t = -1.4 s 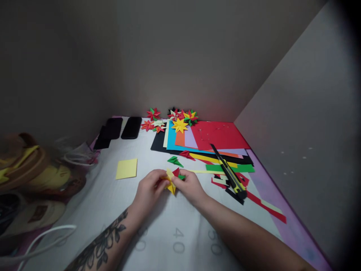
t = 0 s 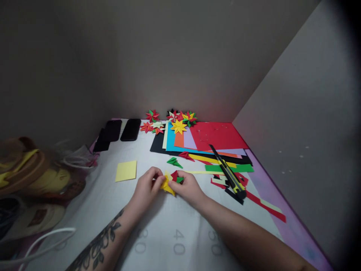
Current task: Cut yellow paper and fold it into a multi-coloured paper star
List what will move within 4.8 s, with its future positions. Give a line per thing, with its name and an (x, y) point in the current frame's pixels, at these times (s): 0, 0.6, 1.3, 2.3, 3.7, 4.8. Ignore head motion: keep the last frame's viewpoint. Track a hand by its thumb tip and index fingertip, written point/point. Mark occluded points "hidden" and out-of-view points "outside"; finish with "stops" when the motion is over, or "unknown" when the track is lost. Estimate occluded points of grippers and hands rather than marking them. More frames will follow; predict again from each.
partly assembled multi-coloured paper star: (172, 181) (172, 178) (174, 181) (169, 182) (177, 181) (176, 172)
yellow folded paper piece: (166, 184) (166, 180) (168, 184) (166, 187) (171, 182) (172, 172)
green folded paper piece: (174, 162) (174, 162) (174, 162) (174, 162) (176, 163) (167, 179)
left hand: (162, 176)/(162, 179) (167, 180)/(167, 178) (165, 176)/(162, 181) (167, 176)/(164, 174) (174, 160)/(172, 156) (165, 177)/(164, 176)
right hand: (170, 182)/(173, 184) (171, 180)/(173, 183) (172, 180)/(176, 184) (171, 179)/(176, 183) (177, 178)/(181, 181) (178, 171)/(180, 173)

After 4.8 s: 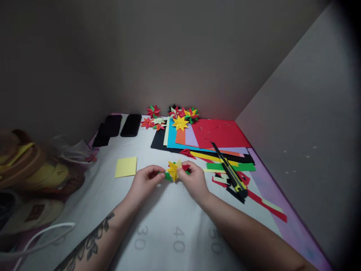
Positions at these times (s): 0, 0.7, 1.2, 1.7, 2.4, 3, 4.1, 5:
partly assembled multi-coloured paper star: (177, 169) (175, 174) (174, 175) stops
left hand: (165, 175)/(165, 173) (167, 174)/(163, 172) (168, 174)/(163, 173) (167, 172)/(159, 163) (166, 174)/(164, 171) (165, 174)/(167, 176) (166, 172)/(167, 171) (167, 175)/(168, 175)
right hand: (179, 169)/(181, 170) (174, 173)/(176, 175) (172, 174)/(179, 179) (170, 177)/(176, 181) (172, 178)/(172, 175) stops

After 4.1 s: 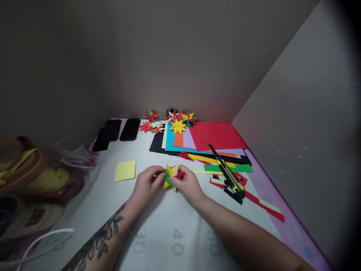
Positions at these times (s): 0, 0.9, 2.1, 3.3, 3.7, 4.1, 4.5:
partly assembled multi-coloured paper star: (171, 177) (170, 177) (171, 178) (170, 180) (182, 207) (182, 214) (181, 208)
yellow folded paper piece: (169, 171) (168, 173) (169, 171) (169, 173) (178, 200) (176, 208) (176, 200)
green folded paper piece: (168, 178) (167, 183) (168, 179) (166, 180) (182, 212) (183, 220) (181, 212)
left hand: (164, 174)/(166, 173) (166, 178)/(166, 177) (165, 171)/(163, 179) (163, 168)/(163, 165) (181, 150)/(180, 151) (187, 157)/(185, 156) (177, 152)/(175, 153)
right hand: (170, 178)/(172, 174) (172, 179)/(171, 175) (171, 175)/(172, 175) (171, 178)/(172, 174) (184, 211)/(172, 193) (187, 218)/(169, 201) (184, 212)/(172, 192)

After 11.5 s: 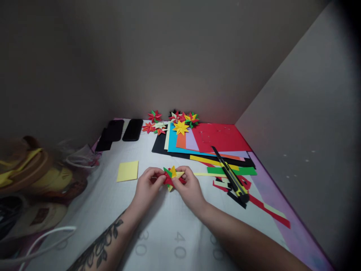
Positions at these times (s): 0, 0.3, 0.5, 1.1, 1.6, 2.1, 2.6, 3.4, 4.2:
green folded paper piece: (168, 172) (168, 172) (170, 172) (170, 171) (170, 172) (169, 174) (168, 173) (169, 174) (160, 177)
red folded paper piece: (168, 180) (168, 180) (170, 180) (170, 180) (168, 179) (165, 179) (169, 182) (170, 183) (166, 187)

